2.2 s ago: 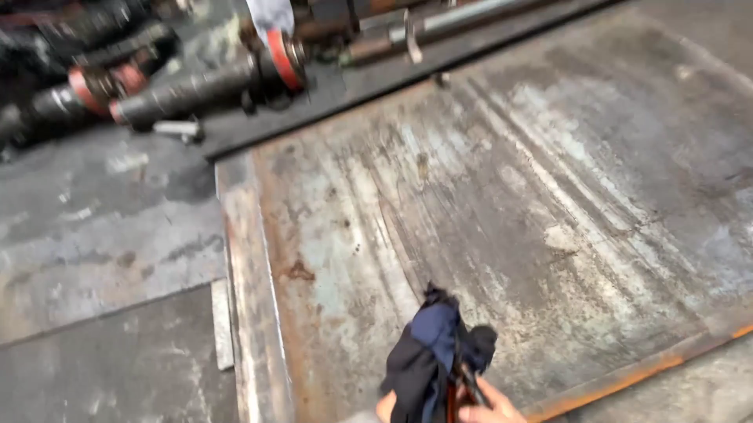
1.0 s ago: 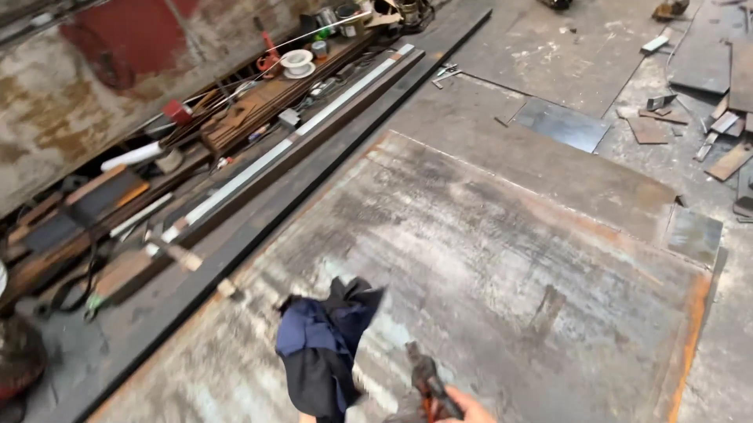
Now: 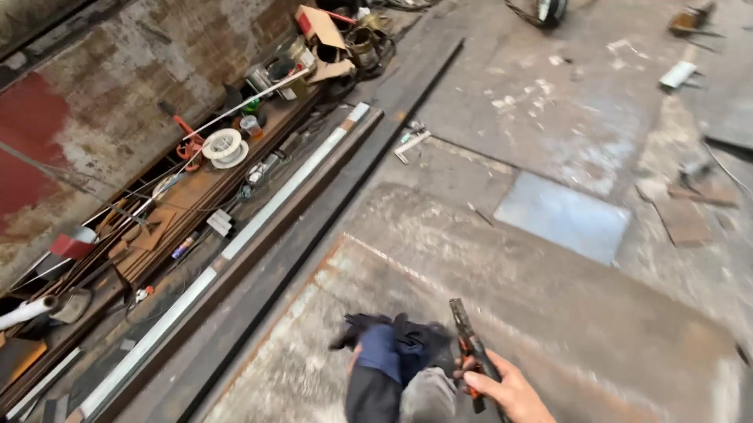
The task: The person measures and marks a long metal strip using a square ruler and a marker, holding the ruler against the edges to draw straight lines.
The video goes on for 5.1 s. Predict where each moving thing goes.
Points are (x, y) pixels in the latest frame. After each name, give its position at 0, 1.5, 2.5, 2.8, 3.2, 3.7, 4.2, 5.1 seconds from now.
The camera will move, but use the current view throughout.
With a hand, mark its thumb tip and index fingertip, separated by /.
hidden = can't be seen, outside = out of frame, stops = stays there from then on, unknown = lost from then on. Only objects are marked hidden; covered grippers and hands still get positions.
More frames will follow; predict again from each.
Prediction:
black and navy cloth: (388, 358) (444, 237) (384, 213) (391, 206) stops
black and orange pliers: (473, 355) (478, 244) (467, 227) (467, 228) (470, 228) (460, 221) (452, 209) (447, 234)
metal marking gauge with thin rod: hidden (459, 248) (459, 248) (459, 248) (459, 248) (456, 242) (442, 225) (432, 227)
left hand: (391, 337)/(397, 330) (444, 247)/(438, 244) (396, 221)/(386, 212) (402, 210)/(400, 207) (427, 241)/(425, 242) (441, 245)/(437, 235) (443, 231)/(437, 223) (429, 222)/(426, 220)
right hand: (472, 374)/(466, 359) (472, 251)/(473, 249) (469, 235)/(471, 231) (469, 235)/(473, 232) (469, 235)/(475, 229) (454, 228)/(457, 228) (445, 215)/(445, 217) (448, 240)/(451, 238)

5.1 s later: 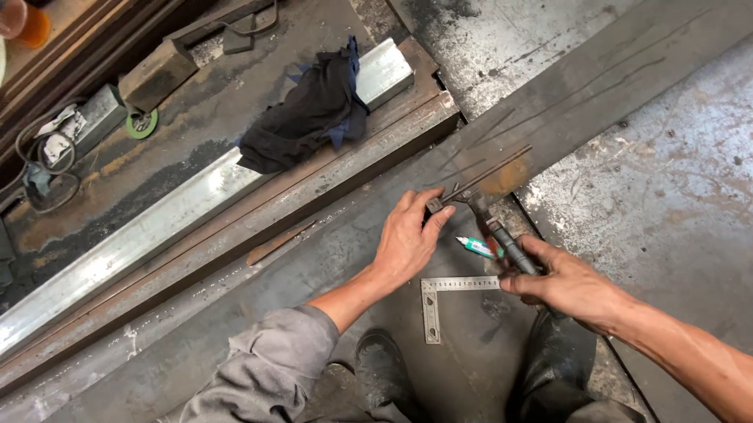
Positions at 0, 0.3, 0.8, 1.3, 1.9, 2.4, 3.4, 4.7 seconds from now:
black and orange pliers: (504, 241) (497, 247) (482, 231) (483, 220) (475, 241) (468, 226) (471, 240) (453, 234)
metal marking gauge with thin rod: (453, 197) (454, 206) (416, 192) (409, 189) (434, 205) (434, 202) (425, 206) (420, 199)
left hand: (449, 211)/(440, 189) (450, 222)/(440, 199) (422, 198)/(413, 186) (416, 193)/(409, 182) (433, 214)/(429, 192) (455, 208)/(420, 197) (425, 215)/(418, 197) (430, 183)/(411, 189)
right hand: (503, 284)/(511, 251) (506, 268)/(505, 243) (487, 250)/(487, 249) (488, 248)/(485, 237) (485, 266)/(485, 241) (458, 250)/(475, 229) (467, 262)/(472, 253) (452, 261)/(459, 231)

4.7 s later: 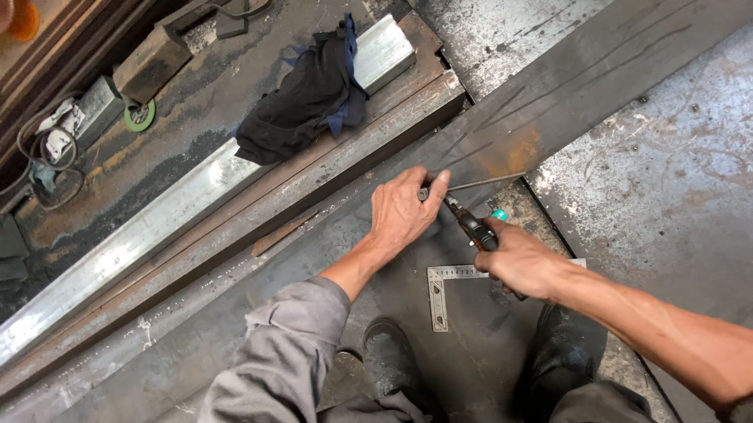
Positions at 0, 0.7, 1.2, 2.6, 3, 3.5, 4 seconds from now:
black and orange pliers: (475, 230) (449, 219) (527, 229) (598, 207) (590, 232) (579, 226) (594, 200)
metal marking gauge with thin rod: (438, 192) (431, 181) (488, 190) (562, 174) (556, 188) (549, 180) (522, 166)
left hand: (447, 176)/(427, 183) (429, 163)/(417, 175) (515, 188)/(473, 193) (497, 159)/(482, 167) (479, 148)/(471, 162) (535, 180)/(513, 160) (525, 174)/(511, 169)
right hand: (475, 262)/(482, 226) (460, 252)/(456, 222) (540, 262)/(534, 242) (599, 227)/(601, 240) (610, 213)/(611, 225) (584, 244)/(581, 226) (597, 224)/(592, 179)

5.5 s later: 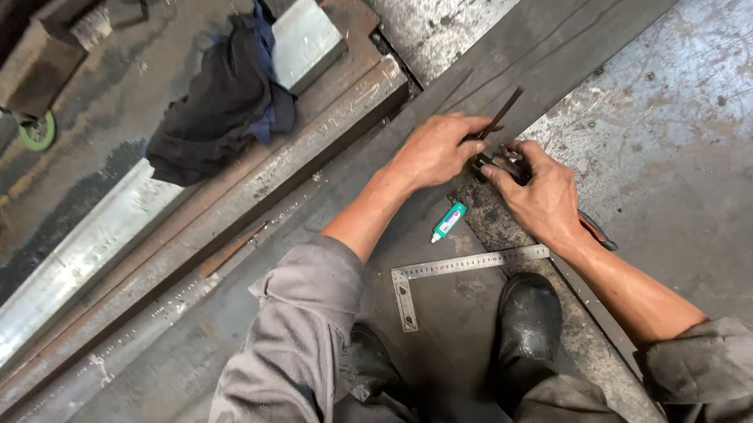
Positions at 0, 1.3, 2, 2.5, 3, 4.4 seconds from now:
metal marking gauge with thin rod: (488, 159) (496, 148) (493, 145) (490, 137) (483, 135) (480, 137)
left hand: (484, 144)/(490, 119) (491, 150)/(478, 94) (476, 131)/(473, 112) (477, 115)/(479, 102) (469, 116)/(468, 103) (464, 119)/(464, 106)
right hand: (488, 171)/(508, 147) (505, 168)/(527, 155) (498, 165)/(517, 151) (496, 159)/(516, 143) (490, 161)/(509, 144) (485, 157)/(503, 143)

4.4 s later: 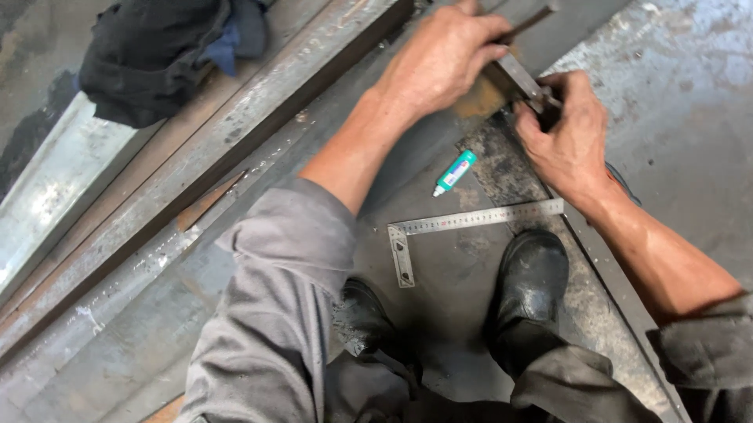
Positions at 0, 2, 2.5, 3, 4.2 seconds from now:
right hand: (521, 105)/(549, 87) (527, 110)/(554, 91) (527, 111)/(558, 91) (529, 111)/(557, 91) (545, 121)/(563, 108)

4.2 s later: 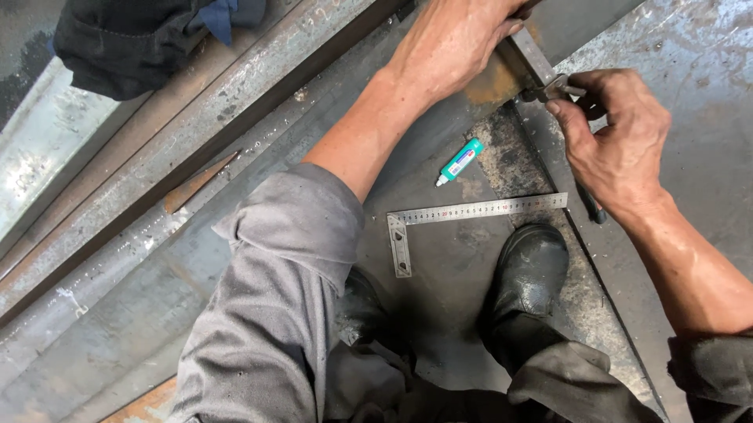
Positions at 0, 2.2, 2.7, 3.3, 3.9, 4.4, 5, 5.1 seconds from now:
metal marking gauge with thin rod: (533, 59) (524, 59) (521, 63) (514, 70) (559, 92) (637, 37) outside outside
left hand: (518, 22)/outside (508, 28)/(513, 1) (508, 31)/(506, 9) (503, 31)/(497, 14) (570, 146)/(567, 115) outside outside outside
right hand: (556, 102)/(575, 87) (541, 115)/(579, 92) (526, 107)/(555, 77) (520, 113)/(546, 102) (588, 166)/(569, 146) (651, 80)/(665, 36) outside (531, 20)/outside

